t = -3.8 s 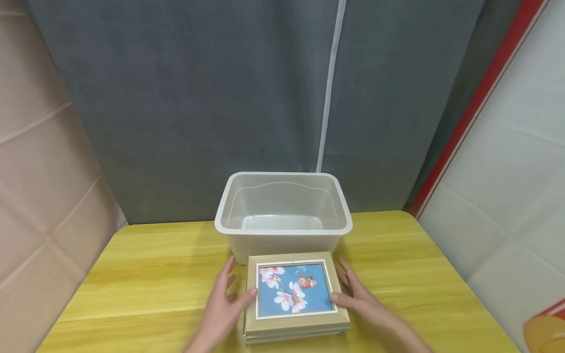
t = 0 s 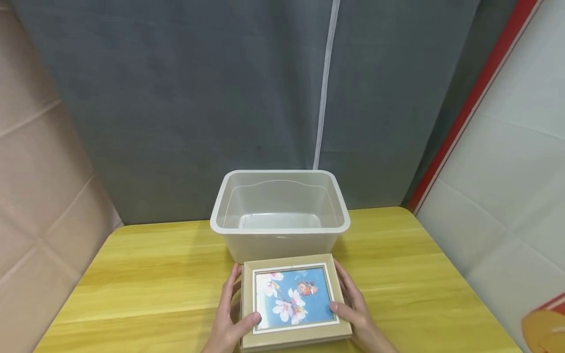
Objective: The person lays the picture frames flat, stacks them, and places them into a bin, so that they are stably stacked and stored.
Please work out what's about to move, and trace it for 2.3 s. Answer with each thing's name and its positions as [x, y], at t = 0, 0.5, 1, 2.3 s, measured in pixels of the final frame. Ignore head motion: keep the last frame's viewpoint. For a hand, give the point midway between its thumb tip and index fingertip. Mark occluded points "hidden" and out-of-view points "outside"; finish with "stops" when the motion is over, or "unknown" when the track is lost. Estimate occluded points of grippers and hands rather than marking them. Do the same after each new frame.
left hand: [246, 291] [245, 292] [245, 292] [249, 279]

